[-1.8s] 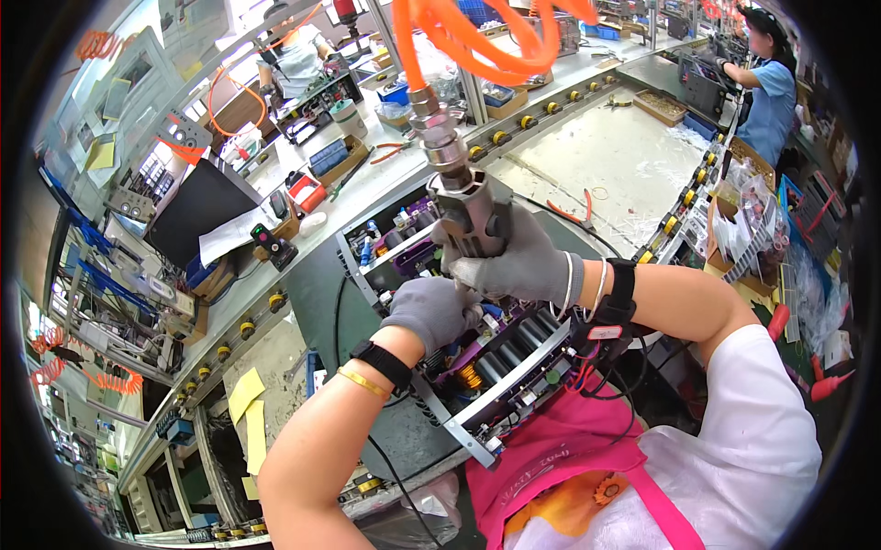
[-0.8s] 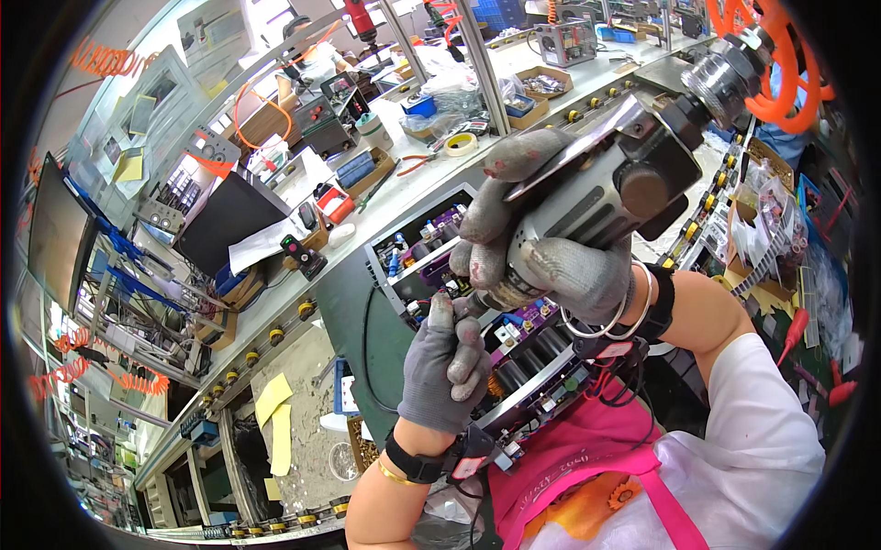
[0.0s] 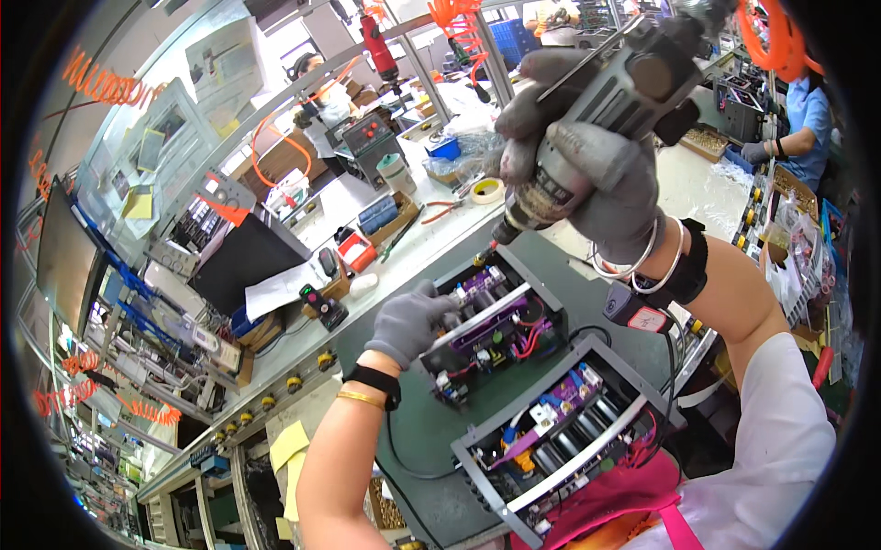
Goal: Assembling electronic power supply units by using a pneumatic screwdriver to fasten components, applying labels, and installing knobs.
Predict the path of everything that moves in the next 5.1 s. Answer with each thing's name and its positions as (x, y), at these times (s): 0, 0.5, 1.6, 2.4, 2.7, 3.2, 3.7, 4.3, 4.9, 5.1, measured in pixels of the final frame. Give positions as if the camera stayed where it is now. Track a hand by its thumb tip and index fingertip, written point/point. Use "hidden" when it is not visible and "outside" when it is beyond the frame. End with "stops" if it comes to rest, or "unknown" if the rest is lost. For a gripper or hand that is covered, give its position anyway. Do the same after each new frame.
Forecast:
pneumatic screwdriver: (602, 121) (500, 190) (452, 202) (474, 169) (515, 163) (508, 195) (526, 160) (500, 171) (486, 185) (471, 193)
small brass screw: hidden hidden hidden hidden (429, 305) (444, 300) (446, 281) (470, 261) (469, 272) (470, 278)
left hand: (447, 318)/(455, 306) (454, 319)/(457, 309) (464, 276)/(460, 276) (394, 299)/(398, 286) (415, 299)/(440, 312) (412, 289)/(444, 298) (390, 338)/(380, 312) (453, 295)/(454, 288) (458, 300)/(460, 290) (456, 300)/(452, 291)
right hand: (565, 126)/(532, 65) (474, 207)/(463, 183) (439, 222)/(439, 207) (446, 178)/(442, 155) (482, 175)/(471, 135) (466, 212)/(455, 164) (494, 176)/(473, 128) (473, 177)/(469, 156) (463, 185)/(458, 177) (449, 195)/(448, 190)

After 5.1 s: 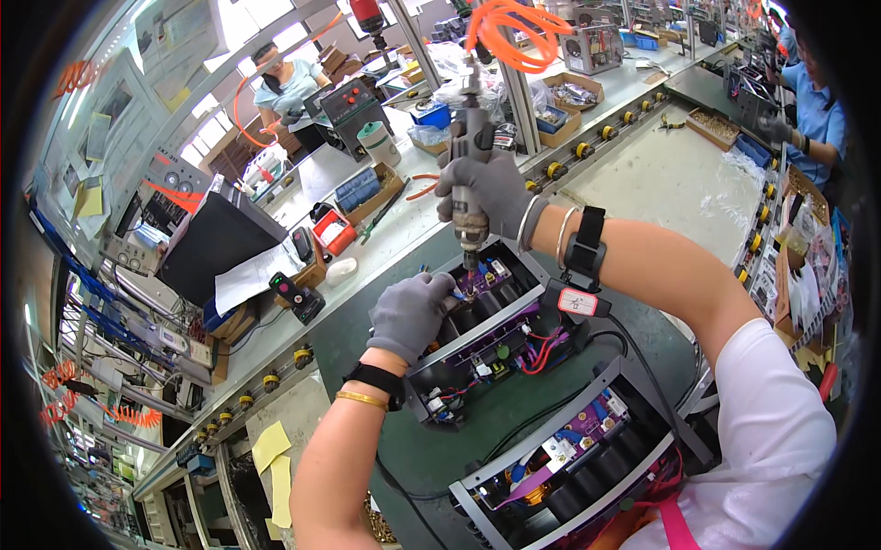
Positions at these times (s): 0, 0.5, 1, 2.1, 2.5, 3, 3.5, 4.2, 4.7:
pneumatic screwdriver: (471, 168) (418, 189) (426, 190) (774, 272) (770, 283) (767, 307) (762, 334) stops
red glue squeeze bottle: hidden hidden hidden (828, 387) (828, 387) (815, 387) (794, 483) (394, 290) (425, 236)
left hand: (449, 299)/(445, 287) (444, 292)/(441, 276) (442, 285)/(424, 280) outside/(460, 549) outside/(466, 529) (468, 545)/(438, 523) outside/(478, 530) (473, 534)/(470, 515) (480, 533)/(475, 517)
right hand: (444, 169)/(442, 163) (401, 223)/(401, 204) (412, 227)/(412, 203) (756, 283)/(762, 258) (764, 285)/(795, 258) (820, 369)/(831, 358) (776, 505)/(806, 463) (392, 317)/(372, 268) (419, 269)/(406, 206)

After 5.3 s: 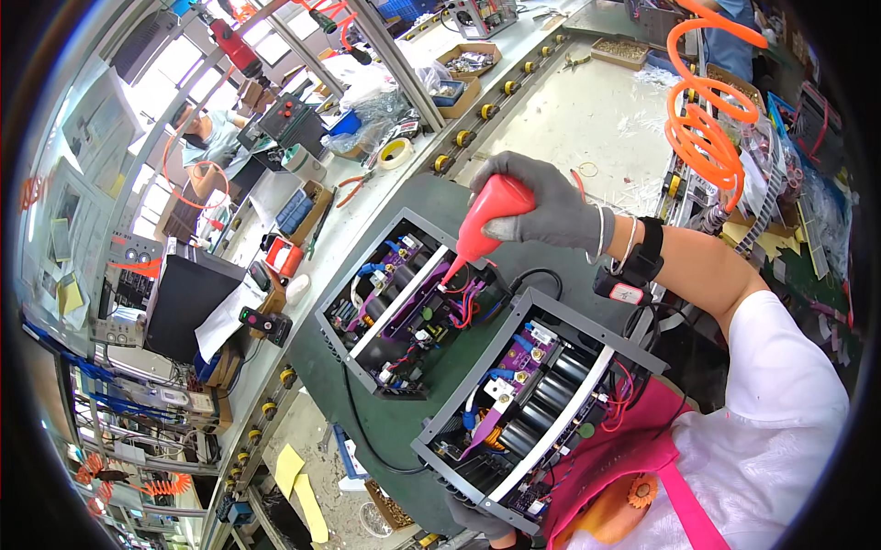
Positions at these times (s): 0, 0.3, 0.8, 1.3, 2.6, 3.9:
open power supply unit with purple boards: (406, 302) (406, 302) (406, 302) (406, 302) (384, 303) (365, 296)
red glue squeeze bottle: (491, 217) (489, 222) (426, 287) (420, 321) (388, 343) (353, 295)
left hand: (475, 497)/(459, 476) (481, 485)/(459, 476) (477, 488)/(469, 476) (467, 490)/(460, 479) (405, 382)/(390, 376) (305, 317)/(340, 332)
right hand: (489, 233)/(478, 188) (487, 239)/(476, 197) (433, 310)/(399, 276) (428, 339)/(390, 319) (394, 370)/(357, 341) (356, 316)/(322, 282)

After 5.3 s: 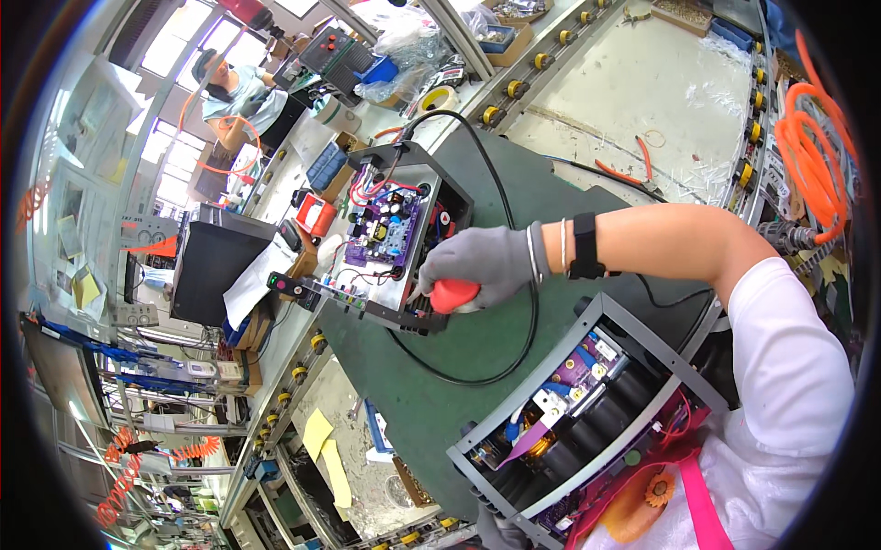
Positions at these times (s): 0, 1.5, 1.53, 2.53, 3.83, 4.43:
red glue squeeze bottle: (452, 294) (548, 512) (549, 513) (762, 420) (693, 491) (655, 547)
left hand: (504, 512)/(485, 496) (579, 510)/(547, 481) (579, 510)/(547, 481) (561, 524)/(527, 484) (571, 522)/(561, 487) (573, 519)/(548, 489)
right hand: (457, 309)/(426, 288) (557, 501)/(511, 527) (558, 503)/(512, 528) (750, 442)/(783, 396) (683, 503)/(700, 490) outside/(659, 546)

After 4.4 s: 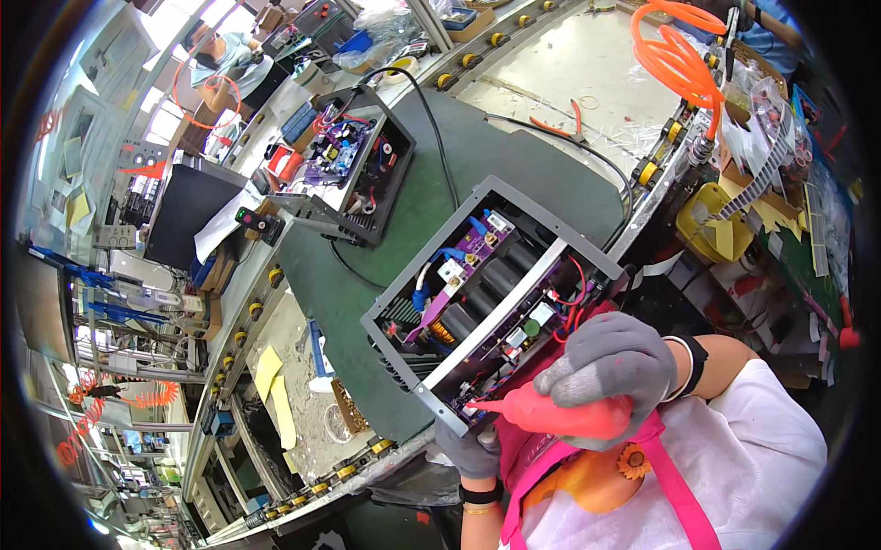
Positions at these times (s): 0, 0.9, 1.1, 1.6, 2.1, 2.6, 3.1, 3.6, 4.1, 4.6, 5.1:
open power supply unit with purple boards: (489, 302) (467, 263) (465, 263) (465, 268) (460, 270) (405, 233) stops
red glue squeeze bottle: (562, 411) (494, 364) (489, 362) (503, 358) (523, 378) (523, 348) (447, 329) (711, 239) (803, 235) (789, 255) (785, 249)
small white label sheet: hidden hidden hidden hidden hidden hidden hidden (332, 352) (332, 352) (354, 405) (529, 373)
left hand: (493, 427)/(469, 397) (388, 384)/(382, 346) (388, 387)/(382, 350) (390, 386)/(384, 350) (388, 382)/(389, 344) (297, 270)/(330, 262) (302, 400)/(321, 409) (361, 389)/(354, 389) (369, 381)/(347, 373) (354, 421)/(336, 401) (527, 383)/(508, 354)
right hand: (569, 435)/(558, 393) (515, 393)/(500, 364) (508, 392)/(487, 361) (519, 392)/(503, 355) (542, 407)/(527, 364) (537, 366)/(540, 353) (470, 347)/(441, 330) (726, 247)/(731, 200) (816, 219)/(818, 234) (800, 220)/(798, 225) (793, 228)/(801, 222)

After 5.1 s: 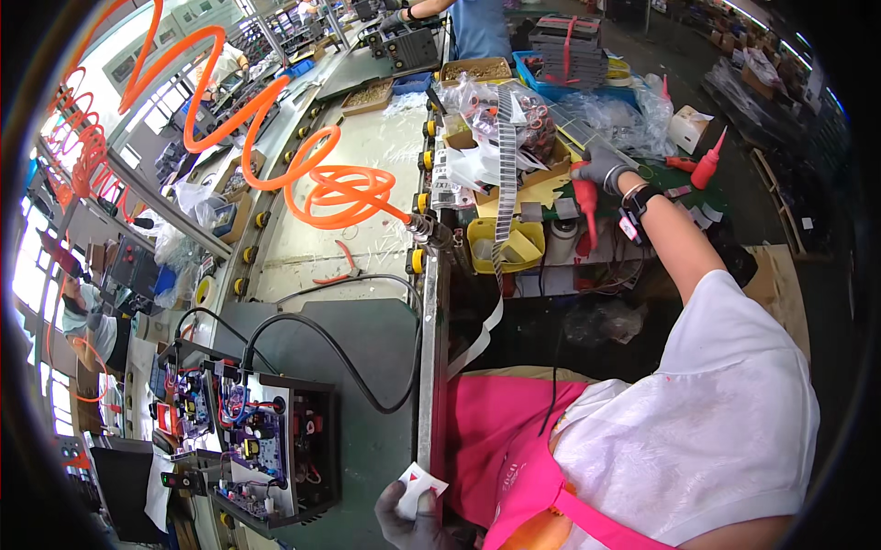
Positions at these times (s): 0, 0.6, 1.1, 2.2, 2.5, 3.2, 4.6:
small white label sheet: (418, 489) (412, 479) (393, 519) (357, 545) outside (358, 548) hidden
left hand: (428, 495)/(398, 486) (434, 472)/(399, 472) (416, 501)/(384, 502) (373, 534)/(345, 528) (376, 531)/(353, 530) (378, 546)/(354, 547) outside
right hand: (576, 173)/(582, 159) (436, 457)/(413, 448) (406, 495)/(392, 492) (372, 525)/(347, 524) (373, 519)/(359, 516) (193, 432)/(188, 426) (310, 436)/(281, 407)

